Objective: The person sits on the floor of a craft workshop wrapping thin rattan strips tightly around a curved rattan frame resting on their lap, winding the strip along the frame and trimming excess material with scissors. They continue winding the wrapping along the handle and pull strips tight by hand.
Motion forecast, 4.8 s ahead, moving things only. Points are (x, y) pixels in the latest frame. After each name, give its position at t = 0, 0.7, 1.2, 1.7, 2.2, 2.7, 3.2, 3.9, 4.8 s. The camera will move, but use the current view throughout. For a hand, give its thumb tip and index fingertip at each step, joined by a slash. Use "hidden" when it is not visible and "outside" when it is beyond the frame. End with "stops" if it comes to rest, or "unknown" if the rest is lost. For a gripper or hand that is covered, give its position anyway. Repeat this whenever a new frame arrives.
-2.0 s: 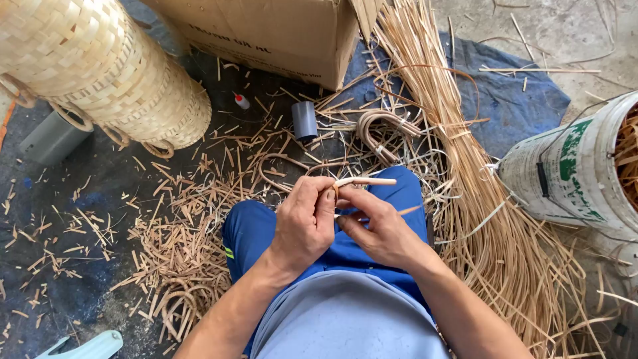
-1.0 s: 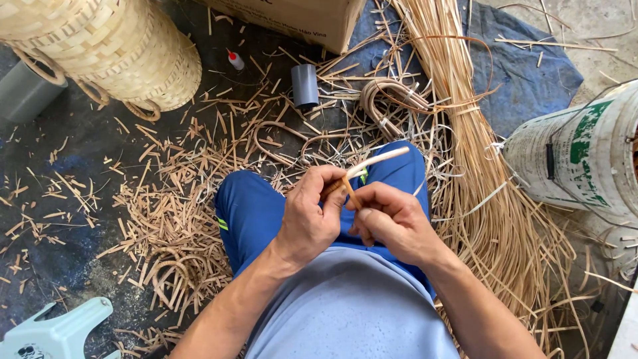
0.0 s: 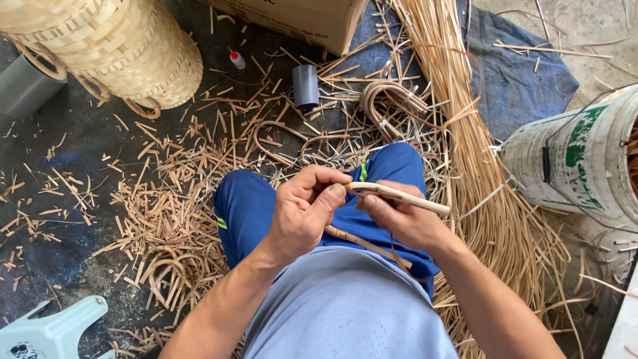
U-shaped rattan handle frame: (359, 187) (362, 182) (364, 193) (366, 183) (368, 210) (335, 169) (344, 165) (343, 152) (358, 160)
thin rattan wrapping strip: (359, 195) (363, 204) (365, 185) (362, 186) (419, 119) (388, 137) (350, 202) (355, 182) (358, 179)
left hand: (340, 189)/(347, 183) (341, 181)/(350, 178) (350, 190)/(352, 188) (344, 181)/(353, 177) (364, 205)/(367, 211) (353, 196)/(363, 178) (340, 175)/(339, 165) (335, 164)/(335, 152) (344, 165)/(344, 157)
right hand: (365, 202)/(359, 208) (371, 213)/(368, 228) (382, 192)/(381, 180) (360, 200)/(355, 188) (386, 196)/(380, 189) (396, 180)/(393, 148) (355, 225)/(367, 222) (361, 197)/(361, 188) (377, 210)/(355, 206)

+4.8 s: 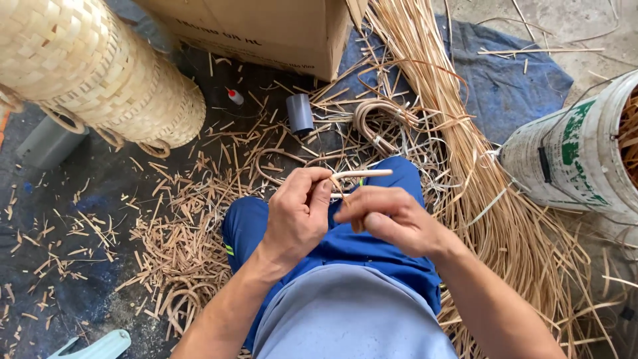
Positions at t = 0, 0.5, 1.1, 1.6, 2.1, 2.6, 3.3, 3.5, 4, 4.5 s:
U-shaped rattan handle frame: (341, 176) (350, 182) (350, 184) (355, 196) (367, 207) (375, 225) (373, 230) (374, 230) (375, 236) (373, 236)
thin rattan wrapping strip: (342, 193) (350, 201) (349, 196) (431, 188) (376, 154) (364, 196) (360, 192) (358, 192) (361, 196) (360, 198)
brass-handled scissors: hidden hidden hidden hidden hidden (427, 238) (427, 238) (427, 238) (431, 249) (436, 219)
left hand: (327, 182)/(327, 174) (333, 188)/(334, 180) (332, 185)/(339, 184) (339, 194)/(343, 202) (358, 213)/(360, 204) (364, 224)/(366, 223) (365, 229)/(368, 228) (365, 230)/(368, 230) (362, 236)/(367, 234) (361, 238)/(366, 235)
right hand: (363, 222)/(342, 219) (368, 203)/(352, 216) (356, 214)/(358, 212) (361, 196)/(356, 188) (382, 185)/(374, 158) (419, 277)/(426, 277) (448, 282)/(447, 272) (423, 274)/(433, 268) (426, 274)/(433, 277) (463, 314)/(464, 308)

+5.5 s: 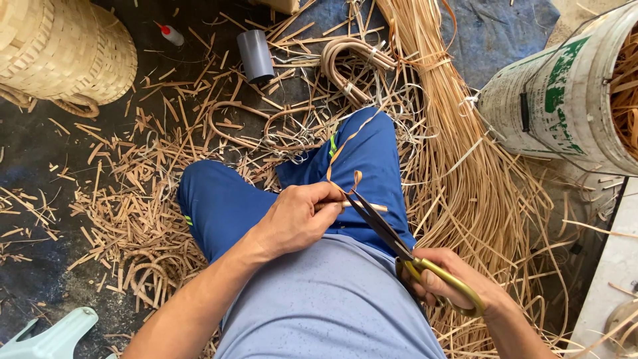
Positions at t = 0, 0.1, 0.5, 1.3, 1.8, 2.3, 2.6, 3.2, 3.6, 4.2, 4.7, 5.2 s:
thin rattan wrapping strip: (333, 160) (334, 159) (333, 159) (340, 169) (336, 166) (342, 167) (341, 165) (340, 160) (342, 159) (364, 185) (367, 188) (370, 194)
brass-handled scissors: (407, 256) (410, 261) (426, 254) (446, 252) (441, 251) (442, 246) (450, 235) hidden hidden (535, 230) (445, 225) hidden
left hand: (335, 206)/(342, 203) (337, 206)/(341, 201) (333, 203)/(339, 201) (339, 217)/(343, 216) (336, 213)/(342, 207) (339, 215)/(345, 210) (339, 207)/(346, 201) (336, 198)/(346, 194) (336, 194)/(344, 191) (338, 195)/(345, 192) (336, 204)/(344, 196) (348, 218)/(351, 208)
right hand: (426, 274)/(415, 283) (428, 274)/(413, 288) (440, 271)/(424, 286) (455, 261)/(442, 287) (457, 270)/(442, 282) (449, 266)/(435, 276) (442, 260)/(429, 272) (451, 249)/(430, 271) (447, 238)/(429, 265) (435, 254)/(427, 266) (424, 230)/(439, 241) (354, 213)/(357, 200)

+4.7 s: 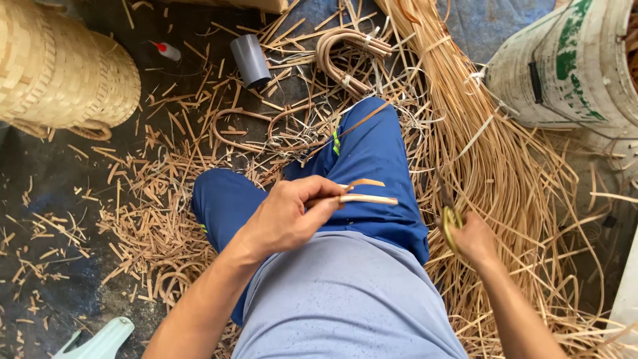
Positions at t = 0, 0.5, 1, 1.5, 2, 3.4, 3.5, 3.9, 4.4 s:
U-shaped rattan handle frame: (347, 198) (338, 196) (333, 208) (332, 207) (337, 207) (328, 195) (327, 195) (333, 203) (324, 202)
thin rattan wrapping strip: (363, 182) (366, 189) (356, 177) (356, 172) (349, 169) (336, 209) (347, 232) (357, 245) (330, 225)
left hand: (333, 202)/(342, 193) (345, 215)/(349, 204) (339, 218)/(343, 208) (338, 221)/(341, 216) (339, 218)/(338, 205) (308, 201)/(315, 195) (307, 203)/(314, 193) (313, 217)/(316, 201) (307, 214)/(308, 197)
right hand: (440, 217)/(458, 227) (351, 209)/(353, 196) (348, 205)/(346, 199) (349, 191)/(348, 197) (341, 190)/(349, 203) (348, 221)/(328, 213) (356, 218)/(331, 213) (362, 223)/(338, 230) (346, 240)/(342, 231)

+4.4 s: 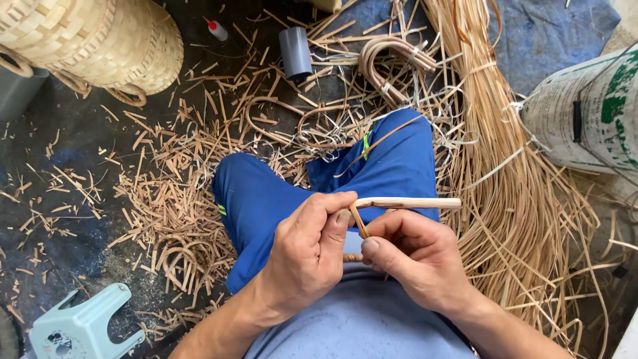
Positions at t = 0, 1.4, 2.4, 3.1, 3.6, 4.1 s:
thin rattan wrapping strip: (362, 227) (382, 228) (371, 217) (379, 222) (382, 216) (384, 215)
left hand: (346, 212)/(349, 196) (365, 204)/(369, 194) (358, 221)/(363, 215) (368, 224)/(374, 217) (370, 219)/(378, 211) (374, 218)/(381, 207)
right hand: (373, 246)/(368, 237) (380, 209)/(373, 191) (404, 209)/(385, 203) (394, 221)/(396, 225) (391, 209)/(391, 212) (395, 211)/(392, 213)

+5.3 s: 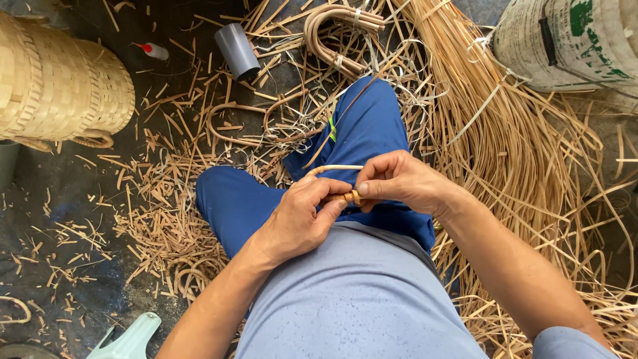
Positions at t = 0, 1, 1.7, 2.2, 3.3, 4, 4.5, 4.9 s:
U-shaped rattan handle frame: (334, 191) (332, 186) (328, 180) (328, 181) (323, 178) (313, 173) (296, 167) (291, 164)
thin rattan wrapping strip: (354, 197) (349, 189) (345, 190) (335, 187) (332, 190) (320, 185) (316, 173) (311, 160)
left hand: (341, 203)/(347, 190) (343, 195)/(345, 184) (338, 197)/(342, 187) (326, 195)/(330, 178) (317, 197)/(319, 178) (308, 198)/(305, 186) (309, 211)/(294, 213) (307, 201)/(301, 193)
right hand: (361, 187)/(359, 192) (357, 180)/(354, 195) (355, 190)/(353, 180) (345, 193)/(358, 208) (348, 196)/(344, 207) (332, 183)/(333, 177) (333, 185)/(335, 172) (331, 185)/(328, 173)

